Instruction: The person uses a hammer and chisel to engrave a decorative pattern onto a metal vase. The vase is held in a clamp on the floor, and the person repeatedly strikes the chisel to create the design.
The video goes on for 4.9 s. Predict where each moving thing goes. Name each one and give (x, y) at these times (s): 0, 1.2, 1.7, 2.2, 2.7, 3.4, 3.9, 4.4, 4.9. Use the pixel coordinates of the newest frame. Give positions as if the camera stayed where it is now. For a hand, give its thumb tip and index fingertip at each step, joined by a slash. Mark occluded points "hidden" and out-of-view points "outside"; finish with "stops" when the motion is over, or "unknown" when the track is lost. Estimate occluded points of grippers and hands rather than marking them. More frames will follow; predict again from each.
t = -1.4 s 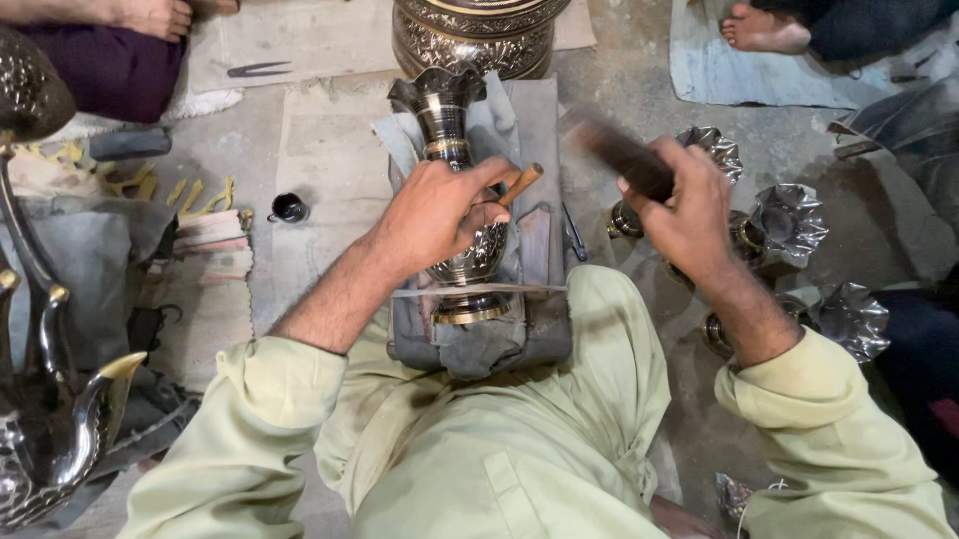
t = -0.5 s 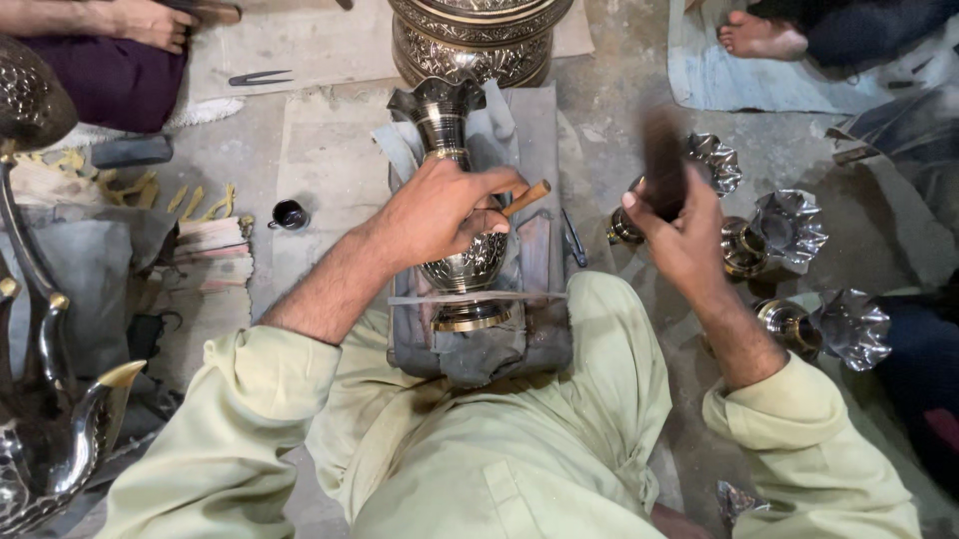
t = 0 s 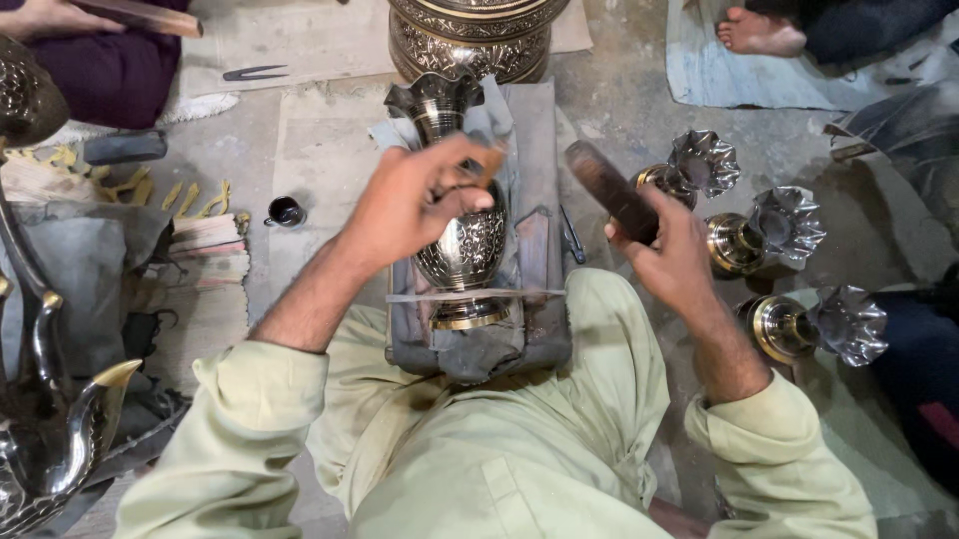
dark wooden mallet bar: (626, 207) (565, 270) (603, 219) (647, 174) (614, 177) (606, 180) (595, 181) (611, 169) (631, 157)
small chisel with orange-brown handle: (479, 172) (461, 242) (462, 255) (454, 264) (459, 258) (452, 257) (449, 261) stops
left hand: (489, 196)/(496, 155) (476, 254)/(458, 224) (468, 259)/(454, 238) (466, 261)/(450, 254) (467, 261)/(456, 247) (459, 263)/(445, 245) (459, 266)/(443, 253) (461, 264)/(444, 267) (461, 267)/(443, 251)
right hand: (612, 233)/(634, 209) (542, 305)/(551, 289) (609, 228)/(597, 199) (611, 182)/(583, 164) (610, 186)/(590, 159) (615, 188)/(589, 159) (600, 184)/(573, 162) (595, 179)/(565, 162) (603, 170)/(585, 166)

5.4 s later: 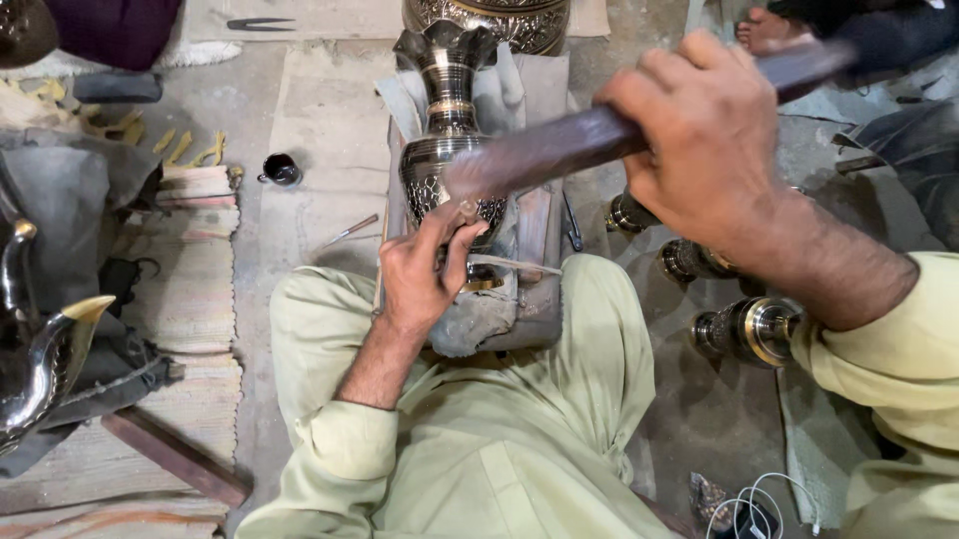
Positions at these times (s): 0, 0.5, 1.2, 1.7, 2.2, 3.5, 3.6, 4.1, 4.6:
dark wooden mallet bar: (647, 120) (653, 132) (623, 122) (633, 107) (630, 114) (646, 84) (676, 98) (632, 119) (615, 116)
small chisel with orange-brown handle: (462, 216) (461, 217) (454, 209) (456, 207) (458, 209) (450, 203) (450, 205) (458, 195) (462, 197)
left hand: (468, 224)/(459, 200) (459, 229)/(456, 204) (462, 217)/(451, 192) (457, 220)/(450, 189) (459, 223)/(454, 194) (453, 217)/(446, 185) (455, 218)/(446, 187) (449, 216)/(450, 181) (445, 219)/(453, 183)
right hand: (636, 136)/(620, 107) (643, 156)/(622, 112) (620, 136)/(611, 101) (628, 131)/(605, 98) (625, 132)/(607, 103) (622, 104)/(633, 59) (641, 130)/(616, 105) (631, 145)/(617, 102) (618, 136)/(604, 107)

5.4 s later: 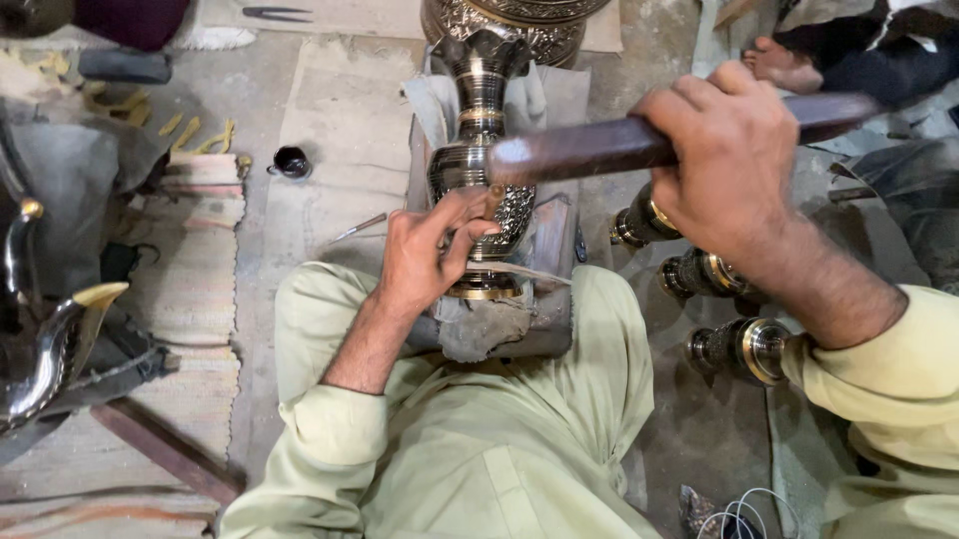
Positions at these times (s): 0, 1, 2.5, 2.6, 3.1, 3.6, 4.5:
dark wooden mallet bar: (682, 138) (686, 156) (679, 160) (677, 150) (692, 146) (702, 131) (530, 302)
small chisel with orange-brown handle: (489, 204) (446, 184) (500, 202) (501, 203) (498, 207) (492, 195) (460, 224)
left hand: (473, 221)/(480, 190) (459, 198)/(444, 158) (465, 217)/(495, 185) (466, 217)/(495, 180) (469, 217)/(496, 188) (465, 210)/(489, 173) (488, 241)/(460, 219)
right hand: (666, 155)/(654, 127) (665, 184)/(647, 135) (667, 176)/(661, 145) (674, 170)/(671, 138) (658, 163)/(689, 138) (674, 146)/(696, 119) (517, 325)/(535, 297)

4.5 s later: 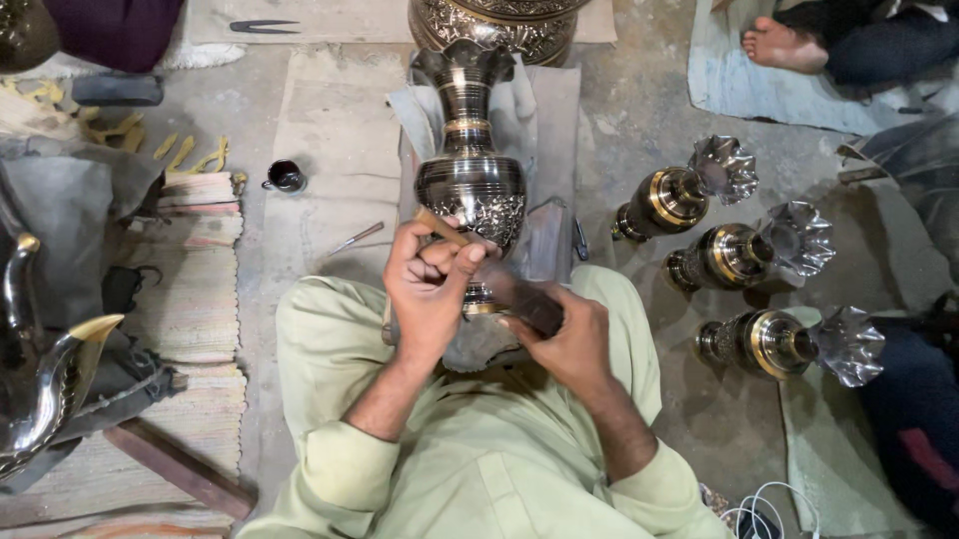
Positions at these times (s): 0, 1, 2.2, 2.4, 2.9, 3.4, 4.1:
dark wooden mallet bar: (527, 304) (596, 245) (636, 129) (627, 133) (606, 138) (642, 130) (640, 159)
left hand: (477, 247)/(448, 226) (460, 240)/(436, 214) (464, 243)/(443, 234) (461, 243)/(443, 230) (455, 245)/(441, 220) (455, 248)/(441, 227) (447, 231)/(421, 202)
right hand: (516, 328)/(532, 298) (581, 273)/(572, 242) (598, 159)/(571, 130) (595, 145)/(571, 125) (604, 155)/(585, 124) (594, 144)/(579, 133) (636, 182)/(622, 141)

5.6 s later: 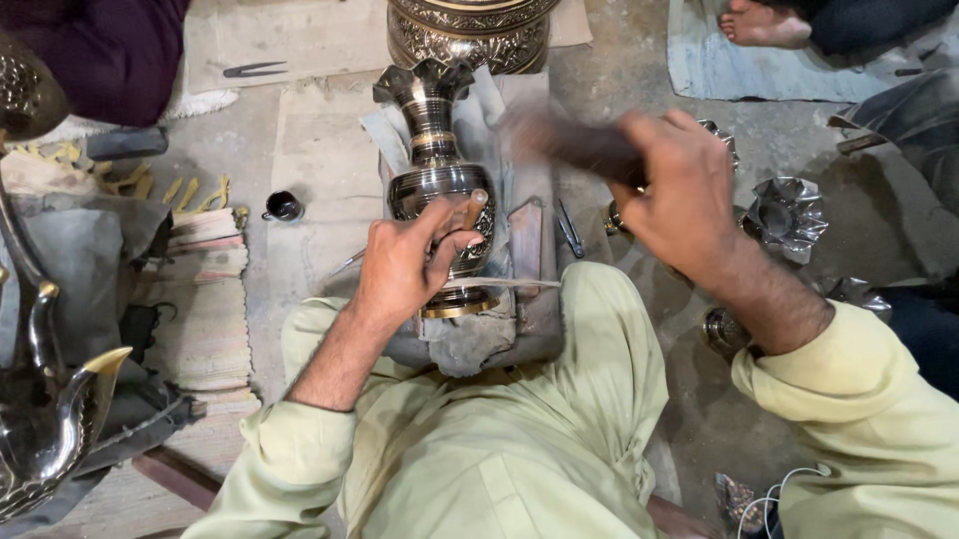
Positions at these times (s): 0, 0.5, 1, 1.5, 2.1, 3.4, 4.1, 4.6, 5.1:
dark wooden mallet bar: (617, 156) (636, 171) (629, 193) (621, 207) (627, 198) (644, 211) (563, 270) (508, 291) (590, 294)
small chisel with orange-brown handle: (469, 214) (466, 219) (469, 208) (496, 228) (498, 226) (497, 236) (364, 210) (352, 231) (471, 172)
left hand: (474, 236)/(460, 208) (470, 241)/(462, 208) (475, 238)/(471, 197) (497, 244)/(494, 212) (496, 243)/(499, 208) (493, 254)/(489, 228) (387, 227)/(366, 199) (378, 246)/(358, 223) (472, 205)/(474, 158)
right hand: (608, 175)/(616, 141) (630, 188)/(615, 149) (626, 213)/(619, 181) (629, 221)/(628, 187) (624, 218)/(632, 187) (634, 224)/(639, 191) (526, 313)/(549, 286) (506, 318)/(517, 296) (569, 292)/(569, 262)

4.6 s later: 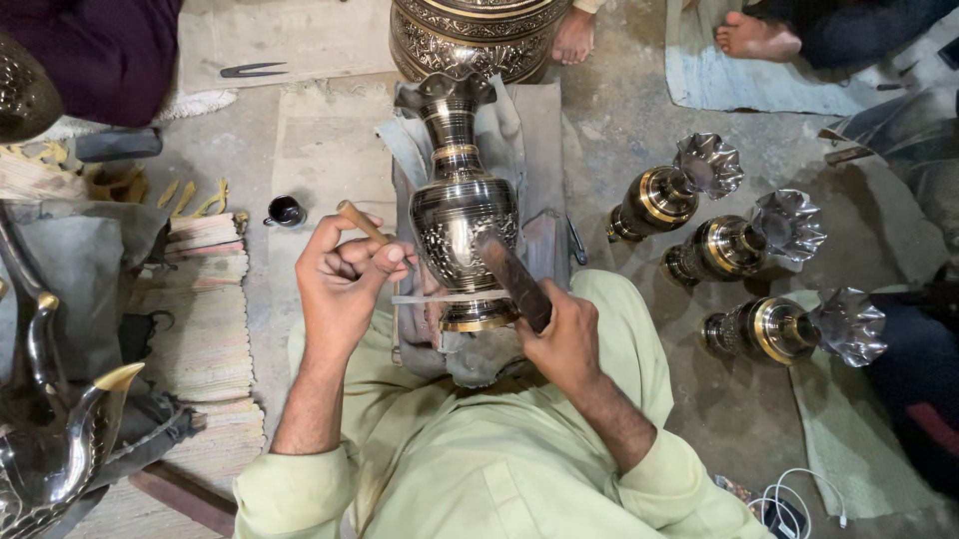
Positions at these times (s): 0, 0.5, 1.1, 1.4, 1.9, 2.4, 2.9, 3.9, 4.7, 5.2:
dark wooden mallet bar: (523, 292) (602, 295) (653, 175) (641, 171) (670, 158) (666, 188) (676, 197) (690, 188) (650, 211) (698, 206)
small chisel with orange-brown handle: (372, 231) (496, 174) (508, 189) (508, 188) (507, 195) (511, 192) (509, 179) (529, 205) (528, 205) (525, 198)
left hand: (398, 247)/(377, 223) (496, 207)/(499, 160) (494, 205)/(510, 166) (483, 203)/(509, 168) (495, 213)/(510, 177) (486, 211)/(515, 177) (506, 201)/(515, 159) (517, 224)/(535, 192) (512, 226)/(531, 194) (520, 221)/(533, 182)
right hand: (521, 319)/(532, 297) (582, 292)/(580, 263) (654, 203)/(652, 163) (648, 195)/(650, 157) (640, 186)/(656, 159) (659, 203)/(661, 170) (667, 220)/(660, 181) (639, 218)/(657, 189) (644, 236)/(660, 202) (652, 215)/(675, 191)

